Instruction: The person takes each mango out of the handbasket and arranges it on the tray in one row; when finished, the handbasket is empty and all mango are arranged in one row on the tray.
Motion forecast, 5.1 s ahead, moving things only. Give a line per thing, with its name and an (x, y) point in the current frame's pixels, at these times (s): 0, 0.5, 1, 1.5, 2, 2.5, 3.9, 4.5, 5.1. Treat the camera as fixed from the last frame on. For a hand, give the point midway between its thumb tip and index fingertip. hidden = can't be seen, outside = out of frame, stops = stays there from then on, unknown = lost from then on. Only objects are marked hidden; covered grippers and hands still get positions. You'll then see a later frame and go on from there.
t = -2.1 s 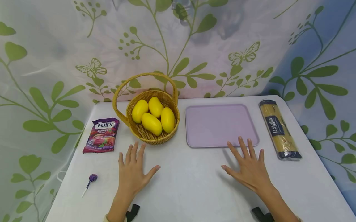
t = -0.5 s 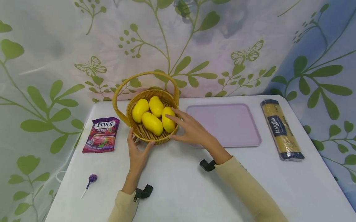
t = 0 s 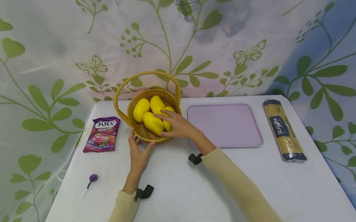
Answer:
yellow mango: (154, 123) (153, 123) (154, 123) (153, 124) (152, 123) (152, 121) (186, 113) (200, 116) (200, 118)
right hand: (159, 126) (153, 128) (154, 129) (154, 128) (154, 127) (155, 125) (190, 120) (205, 121) (204, 122)

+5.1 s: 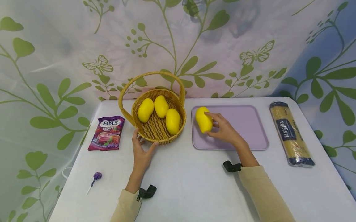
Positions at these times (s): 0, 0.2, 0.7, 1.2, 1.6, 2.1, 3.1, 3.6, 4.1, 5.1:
right hand: (209, 124) (208, 124) (208, 124) (208, 124) (208, 125) (207, 120) (166, 120) (166, 124) stops

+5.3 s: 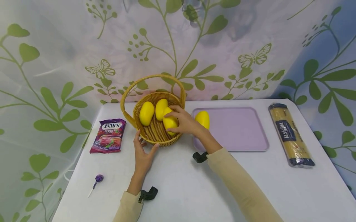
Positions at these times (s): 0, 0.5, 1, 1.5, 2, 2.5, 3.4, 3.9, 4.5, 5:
yellow mango: (170, 121) (178, 118) (197, 118) (214, 118) (218, 122) (218, 124) (217, 123) (217, 123) (219, 124) (221, 124)
right hand: (168, 125) (176, 122) (196, 122) (214, 123) (218, 125) stops

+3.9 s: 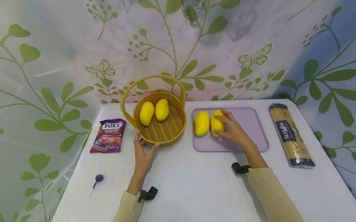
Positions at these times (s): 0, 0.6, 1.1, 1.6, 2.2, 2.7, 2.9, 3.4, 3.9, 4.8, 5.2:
yellow mango: (217, 123) (219, 124) (221, 124) (223, 123) stops
right hand: (217, 126) (218, 126) (219, 126) (218, 124) (201, 122) (184, 124) (177, 123) (165, 119) (161, 114) (160, 113) (158, 114)

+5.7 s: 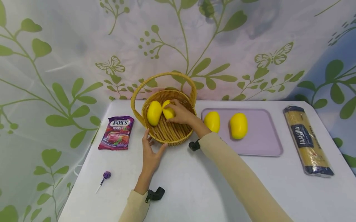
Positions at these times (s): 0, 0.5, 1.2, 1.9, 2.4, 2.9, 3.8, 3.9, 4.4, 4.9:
yellow mango: (169, 110) (170, 109) (177, 110) (191, 114) (223, 114) (249, 115) (257, 123) (255, 123) (249, 125) (246, 125)
right hand: (168, 115) (169, 114) (176, 116) (191, 122) (223, 122) (250, 121) (257, 128) (255, 128) (249, 129) (245, 128)

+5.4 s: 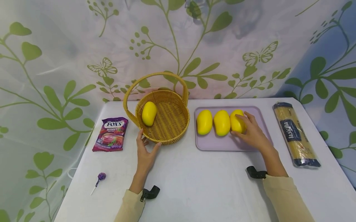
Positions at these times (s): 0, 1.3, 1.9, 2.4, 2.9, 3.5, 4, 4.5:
right hand: (238, 125) (188, 126) (172, 123) (163, 117) (157, 116) (154, 116) (152, 115) (150, 119)

